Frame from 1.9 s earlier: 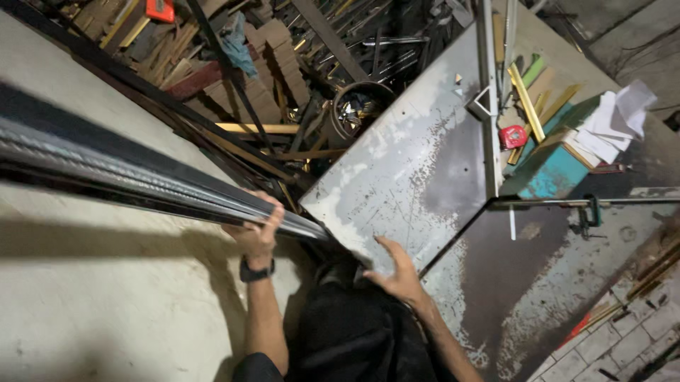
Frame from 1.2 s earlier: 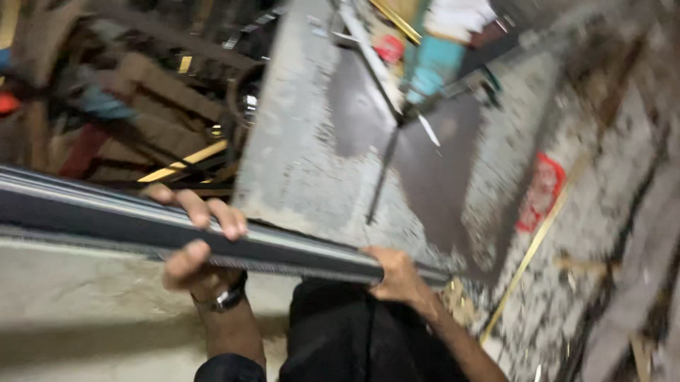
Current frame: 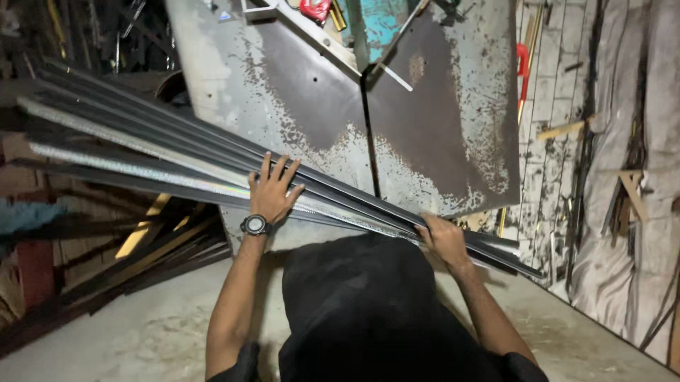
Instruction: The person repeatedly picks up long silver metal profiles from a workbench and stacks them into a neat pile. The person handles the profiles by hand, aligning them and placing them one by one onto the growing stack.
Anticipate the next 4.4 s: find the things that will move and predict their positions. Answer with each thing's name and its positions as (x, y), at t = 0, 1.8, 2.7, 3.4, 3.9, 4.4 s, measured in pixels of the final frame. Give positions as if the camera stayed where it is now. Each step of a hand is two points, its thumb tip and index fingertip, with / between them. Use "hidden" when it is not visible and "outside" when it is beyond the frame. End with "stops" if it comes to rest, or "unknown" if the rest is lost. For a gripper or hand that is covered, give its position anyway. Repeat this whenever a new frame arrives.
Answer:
bundle of long black and silver profiles: (282, 191) (295, 170) stops
silver profile strip: hidden (442, 187) (415, 173) (389, 145) (381, 120) (387, 152)
left hand: (303, 186)/(297, 161) (307, 129)/(287, 110) unknown
right hand: (417, 229)/(423, 216) (471, 214)/(470, 200) (455, 211)/(455, 197) (457, 207)/(456, 194) (453, 177)/(452, 163) (429, 171)/(427, 158)

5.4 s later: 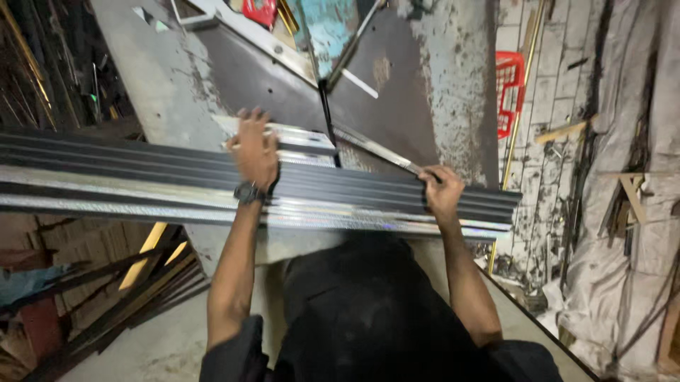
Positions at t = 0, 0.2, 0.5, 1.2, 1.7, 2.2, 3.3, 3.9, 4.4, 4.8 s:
bundle of long black and silver profiles: (266, 193) (261, 216) (245, 216) (263, 236) stops
silver profile strip: (382, 154) (356, 158) (350, 153) (349, 152) (296, 114) (282, 95) (284, 146) hidden hidden hidden
silver profile strip: hidden hidden hidden hidden hidden hidden hidden (355, 208) (433, 206) (400, 180)
pile of short mitred silver pieces: (285, 143) (285, 143) (285, 143) (285, 143) (267, 157) stops
left hand: (276, 141)/(265, 120) (244, 183)/(218, 166) (239, 199)/(220, 180) (266, 191)/(252, 175) (296, 154)/(280, 134) (305, 112)/(260, 79) (245, 218)/(245, 206) (240, 162)/(227, 161) (301, 146)/(289, 119) (288, 119)/(281, 92)
right hand: (424, 177)/(426, 174) (399, 180)/(403, 173) (400, 191)/(407, 188) (378, 191)/(389, 177) (349, 152)/(356, 148) (382, 174)/(384, 167) (365, 133)/(374, 128) (487, 249)/(481, 226) (456, 232)/(445, 213) (460, 232)/(455, 216)

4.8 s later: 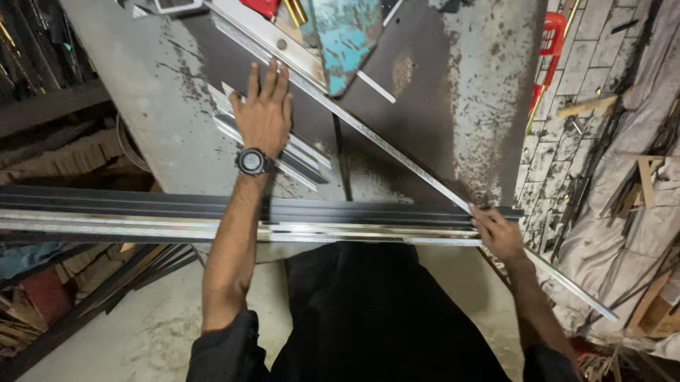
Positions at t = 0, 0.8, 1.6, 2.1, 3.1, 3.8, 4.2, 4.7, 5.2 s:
bundle of long black and silver profiles: (271, 220) (271, 220) (271, 220) (271, 220) (271, 220) (271, 220) (271, 220) (269, 230) (246, 227)
silver profile strip: (414, 168) (392, 152) (413, 167) (434, 175) (387, 135) (287, 77) (279, 60) (279, 119) hidden
left hand: (292, 99)/(284, 67) (300, 109)/(296, 81) (298, 118)/(290, 88) (294, 114)/(288, 88) (304, 111)/(299, 87) (308, 104)/(291, 72) (292, 89)/(285, 62) (259, 184)/(245, 159) (238, 217)/(239, 207)
right hand: (474, 222)/(470, 205) (413, 179)/(398, 152) (427, 184)/(425, 170) (474, 212)/(483, 197) (439, 174)/(444, 168) (357, 121)/(359, 110) (434, 161)/(432, 152) (418, 210)/(421, 207) (364, 136)/(373, 129)

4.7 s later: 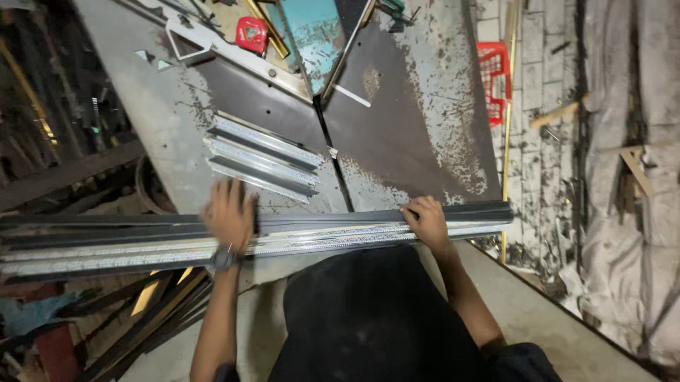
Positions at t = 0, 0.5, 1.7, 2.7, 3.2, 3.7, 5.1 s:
bundle of long black and silver profiles: (266, 236) (244, 236) (252, 228) stops
silver profile strip: hidden hidden (399, 177) (408, 201) (392, 174) (449, 195) (355, 140)
left hand: (255, 195)/(242, 175) (238, 227)/(238, 218) (281, 146)/(272, 123) (248, 155)/(241, 141) (287, 129)/(278, 103) (275, 137)/(265, 116) (297, 128)/(290, 105)
right hand: (400, 208)/(403, 205) (339, 142)/(347, 136) (431, 198)/(422, 179) (417, 213)/(409, 195) (436, 209)/(429, 192) (452, 204)/(448, 189) (377, 159)/(371, 142)

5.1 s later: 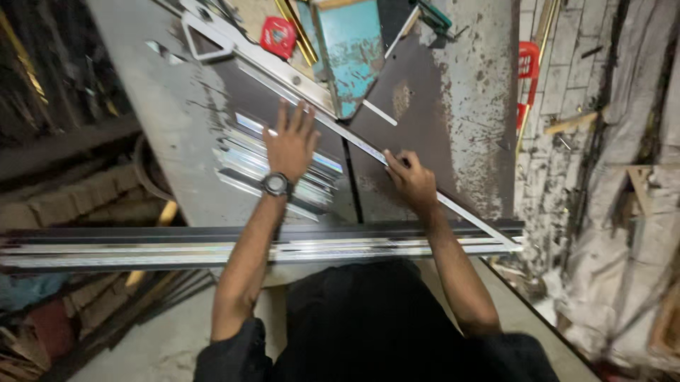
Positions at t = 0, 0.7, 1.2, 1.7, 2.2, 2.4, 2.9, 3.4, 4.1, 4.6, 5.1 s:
bundle of long black and silver profiles: (271, 244) (271, 244) (271, 244) (271, 244) (271, 244) (271, 244) (271, 244) (253, 248) (263, 264) stops
silver profile strip: (377, 155) (376, 168) (334, 127) (363, 148) (295, 98) (287, 99) hidden hidden hidden hidden hidden
silver profile strip: hidden hidden hidden hidden hidden hidden hidden hidden (328, 220) (446, 209) (419, 190)
left hand: (316, 137)/(312, 112) (307, 151)/(298, 127) (310, 129)/(305, 109) (305, 149)/(299, 133) (301, 126)/(292, 98) (290, 118)/(285, 94) (291, 132)/(280, 107) (233, 236)/(227, 218) (336, 231)/(339, 222) (306, 164)/(295, 140) (306, 118)/(298, 98)
right hand: (397, 176)/(393, 158) (444, 218)/(446, 205) (420, 193)/(424, 188) (412, 174)/(413, 170) (371, 158)/(367, 143) (424, 175)/(419, 166) (411, 151)/(406, 144) (378, 197)/(382, 185) (417, 253)/(408, 236) (473, 241)/(467, 222) (469, 232)/(465, 215)

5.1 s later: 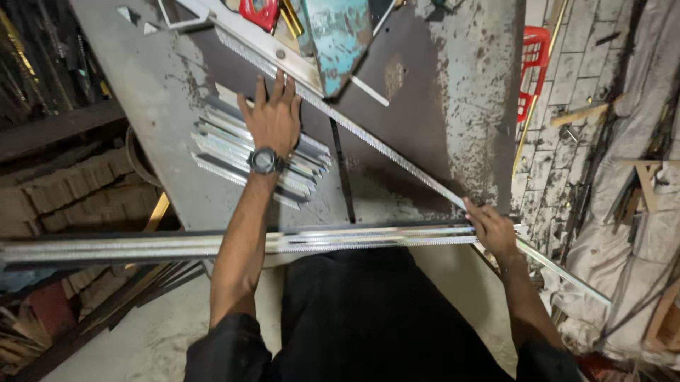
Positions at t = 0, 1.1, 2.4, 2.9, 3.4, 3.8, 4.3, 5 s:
bundle of long black and silver profiles: (271, 243) (271, 243) (271, 243) (271, 243) (271, 243) (271, 243) (271, 243) (274, 269)
silver profile strip: (414, 170) (393, 148) (406, 161) (305, 105) (394, 139) (278, 78) (272, 79) (277, 146)
left hand: (297, 98)/(288, 77) (294, 105)/(291, 78) (294, 136)/(281, 114) (297, 118)/(289, 88) (293, 142)/(282, 121) (295, 123)/(284, 93) (281, 108)/(274, 75) (253, 228)/(253, 214)
right hand: (467, 212)/(462, 195) (457, 204)/(459, 181) (474, 217)/(479, 202) (390, 166)/(389, 155) (438, 169)/(442, 163) (346, 128)/(351, 122) (450, 172)/(447, 161) (378, 134)/(386, 119)

